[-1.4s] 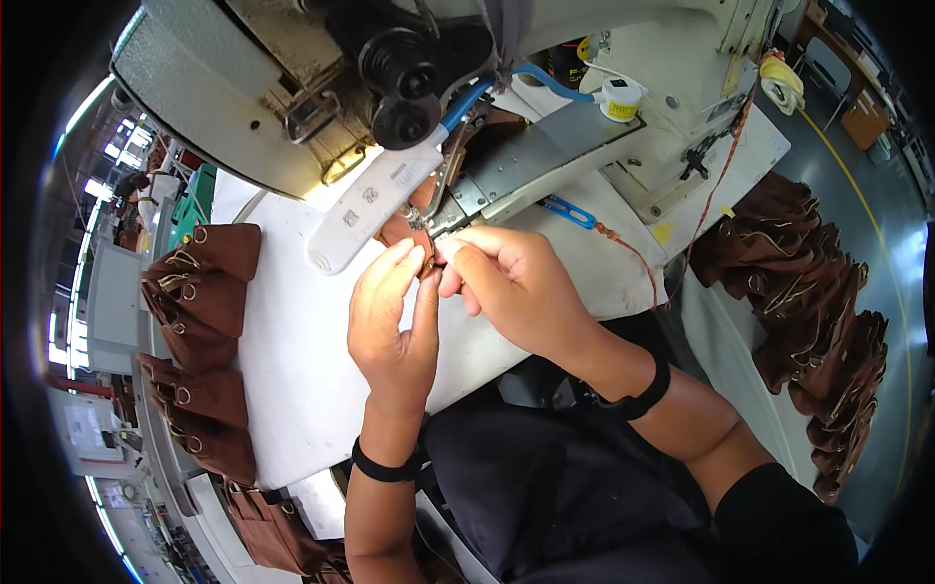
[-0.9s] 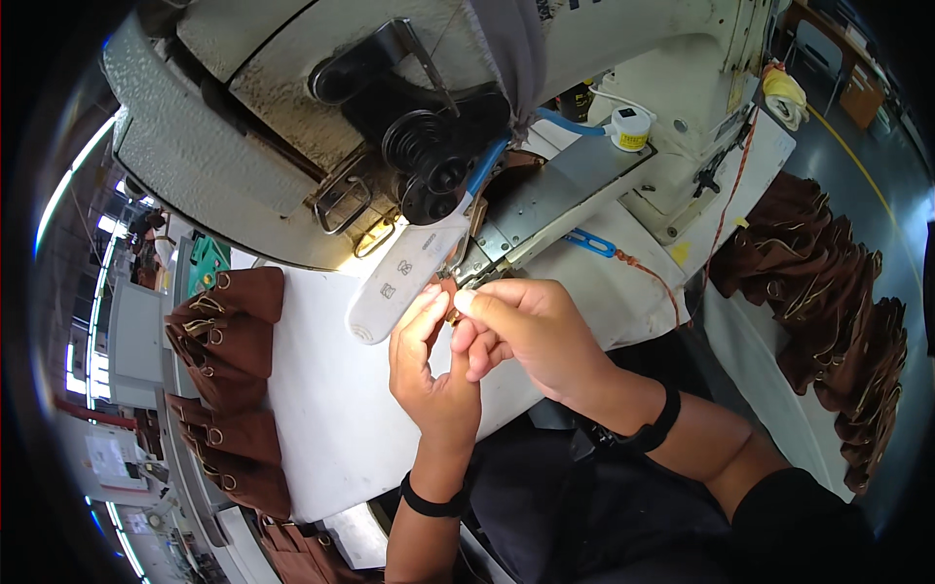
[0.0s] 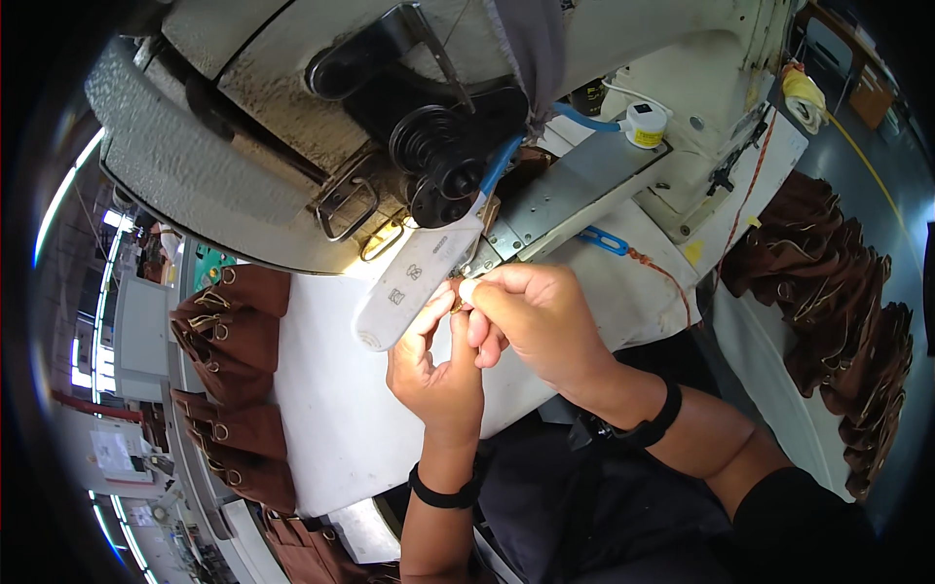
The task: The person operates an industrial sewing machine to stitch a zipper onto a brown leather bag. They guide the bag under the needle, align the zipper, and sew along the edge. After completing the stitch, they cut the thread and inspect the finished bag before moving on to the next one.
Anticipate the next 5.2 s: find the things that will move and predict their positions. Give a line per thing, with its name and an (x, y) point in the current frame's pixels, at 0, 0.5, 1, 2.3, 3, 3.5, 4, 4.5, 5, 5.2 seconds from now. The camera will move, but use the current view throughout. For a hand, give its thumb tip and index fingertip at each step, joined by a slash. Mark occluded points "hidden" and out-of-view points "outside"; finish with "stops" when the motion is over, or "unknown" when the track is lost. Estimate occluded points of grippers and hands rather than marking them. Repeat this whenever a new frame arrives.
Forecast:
brown leather bag with zipper: (454, 288) (454, 276) (439, 271) (423, 262) (322, 310) (332, 316) (480, 452) (476, 426) (468, 423) (470, 420)
left hand: (460, 312)/(450, 296) (447, 296)/(446, 285) (442, 291)/(444, 279) (410, 252)/(419, 210) (411, 352)/(401, 304) (289, 379)/(282, 361) (349, 318)/(360, 308) (426, 282)/(439, 282) (429, 283)/(437, 257) (440, 281)/(446, 274)
right hand: (472, 290)/(470, 316) (474, 288)/(468, 317) (507, 326)/(521, 341) (468, 249)/(464, 253) (472, 253)/(472, 260) (494, 330)/(485, 314) (493, 333)/(469, 341) (499, 345)/(484, 341) (499, 337)/(485, 333) (512, 361)/(511, 361)

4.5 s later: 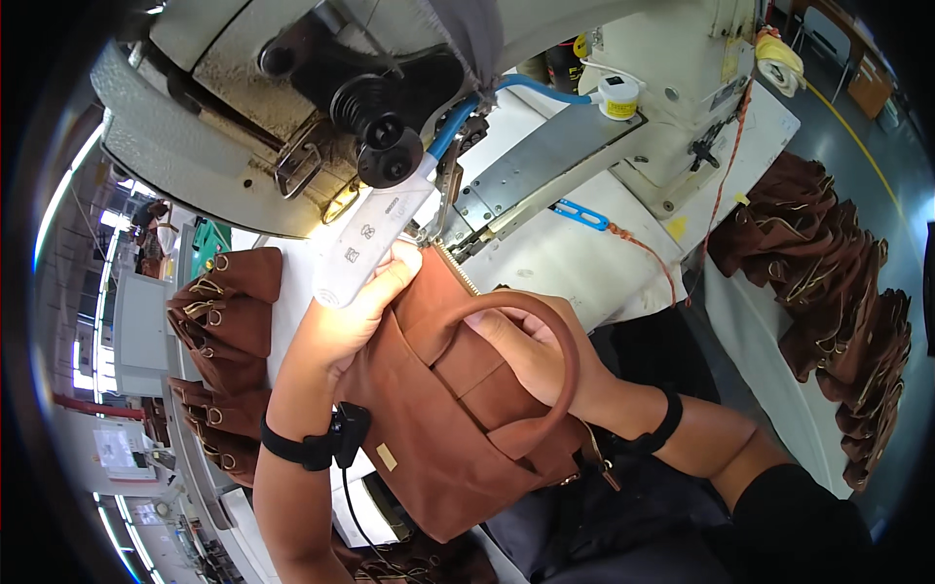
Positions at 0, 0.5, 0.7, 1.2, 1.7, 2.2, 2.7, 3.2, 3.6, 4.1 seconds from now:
brown leather bag with zipper: (453, 401) (444, 398) (446, 395) (440, 389) (424, 374) (443, 367) (428, 353) (443, 380) (455, 375) (451, 368)
left hand: (403, 259)/(417, 258) (404, 259)/(414, 234) (415, 256)/(422, 250) (409, 245)/(417, 220) (406, 218)/(423, 199) (432, 210)/(418, 212) (506, 460)/(481, 420) (525, 414)/(528, 411) (519, 415)/(533, 413) (518, 417)/(527, 415)
right hand: (472, 318)/(459, 315) (471, 310)/(460, 306) (486, 334)/(487, 336) (484, 325)/(492, 345) (477, 294)/(475, 299) (491, 277)/(486, 288) (541, 371)/(548, 382) (531, 365)/(547, 390) (533, 377)/(548, 400) (528, 392)/(545, 412)

